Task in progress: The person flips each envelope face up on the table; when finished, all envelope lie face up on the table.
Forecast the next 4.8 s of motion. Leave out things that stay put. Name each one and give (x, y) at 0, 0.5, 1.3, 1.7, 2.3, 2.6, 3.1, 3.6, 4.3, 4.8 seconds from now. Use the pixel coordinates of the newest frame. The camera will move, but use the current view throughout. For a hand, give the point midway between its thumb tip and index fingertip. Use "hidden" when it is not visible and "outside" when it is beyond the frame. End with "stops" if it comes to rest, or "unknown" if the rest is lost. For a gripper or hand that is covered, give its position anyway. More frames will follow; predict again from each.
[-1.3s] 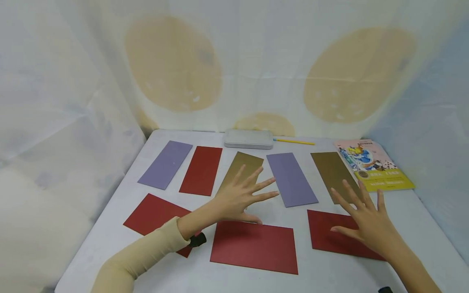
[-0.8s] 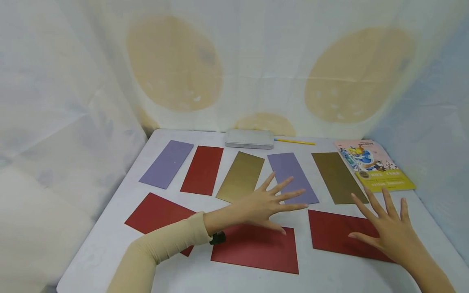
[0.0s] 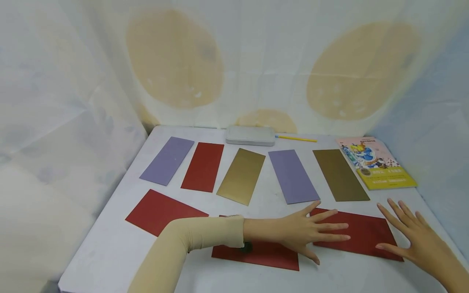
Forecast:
red envelope: (354, 234) (354, 234) (353, 233) (356, 233) (361, 228) (361, 223) (360, 217) (357, 210) (351, 205) (351, 206)
left hand: (333, 251) (325, 238) (323, 231) (324, 230) (327, 223) (327, 218) (327, 212) (327, 211) (323, 198) (321, 197)
right hand: (379, 227) (387, 238) (386, 244) (392, 242) (407, 233) (411, 229) (408, 221) (402, 212) (394, 198) (393, 199)

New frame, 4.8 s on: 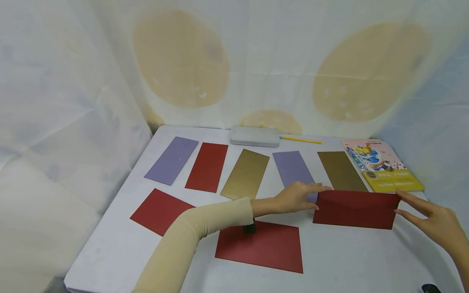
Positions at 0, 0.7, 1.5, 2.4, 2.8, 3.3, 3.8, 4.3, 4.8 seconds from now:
red envelope: (356, 209) (358, 221) (363, 237) (360, 242) stops
left hand: (325, 199) (326, 207) (327, 222) (325, 227) (320, 237) (318, 240) (316, 243) (299, 244) (278, 240)
right hand: (400, 202) (396, 214) (396, 229) (395, 232) (390, 234) (384, 241) (386, 237) (371, 233) (351, 228)

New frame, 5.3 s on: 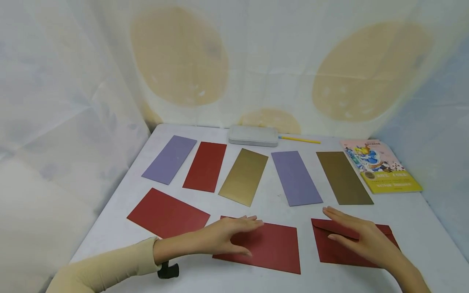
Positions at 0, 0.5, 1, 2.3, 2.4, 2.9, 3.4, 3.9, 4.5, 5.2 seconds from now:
red envelope: (257, 244) (257, 244) (257, 244) (257, 244) (257, 244) (258, 235) (256, 223) (259, 215) (261, 208) (262, 212)
left hand: (258, 240) (239, 239) (223, 240) (224, 241) (223, 240) (224, 231) (224, 217) (225, 207) (228, 199) (230, 198)
right hand: (327, 225) (300, 232) (281, 236) (280, 241) (280, 240) (287, 237) (289, 237) (288, 223) (288, 207) (291, 203)

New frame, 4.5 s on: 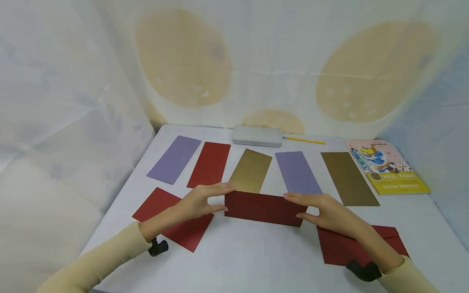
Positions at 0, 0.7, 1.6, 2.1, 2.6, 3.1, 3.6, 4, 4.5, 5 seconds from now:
red envelope: (265, 208) (265, 212) (263, 236) stops
left hand: (231, 199) (234, 198) (232, 219) (232, 223) (232, 234) (231, 232) (222, 227) (201, 217) (176, 214) (157, 213)
right hand: (292, 208) (295, 203) (291, 224) (293, 227) (294, 235) (291, 232) (279, 221) (259, 214) (227, 210) (204, 211)

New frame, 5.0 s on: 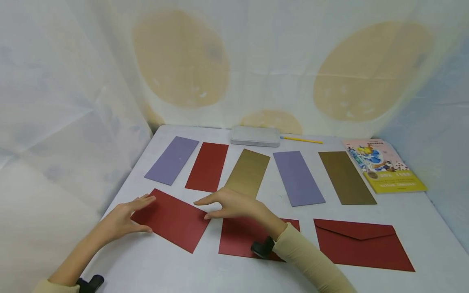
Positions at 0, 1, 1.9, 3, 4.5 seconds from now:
red envelope: (172, 219) (171, 220) (166, 221) (167, 212) (181, 203)
left hand: (155, 215) (151, 215) (145, 212) (151, 200) (161, 189)
right hand: (202, 212) (193, 218) (191, 222) (191, 228) (207, 198)

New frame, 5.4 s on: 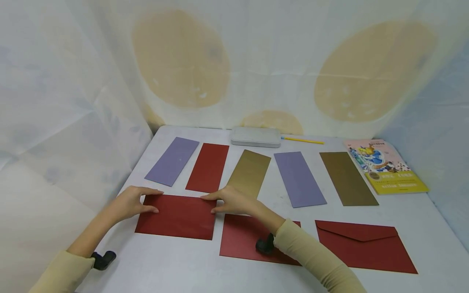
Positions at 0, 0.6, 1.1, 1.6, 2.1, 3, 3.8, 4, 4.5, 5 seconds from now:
left hand: (161, 204) (162, 208) (157, 213) (154, 219) (154, 217) (161, 187) (163, 176) (165, 176) (166, 179) (165, 180)
right hand: (208, 206) (209, 210) (211, 211) (209, 218) (209, 220) (202, 195) (187, 167) stops

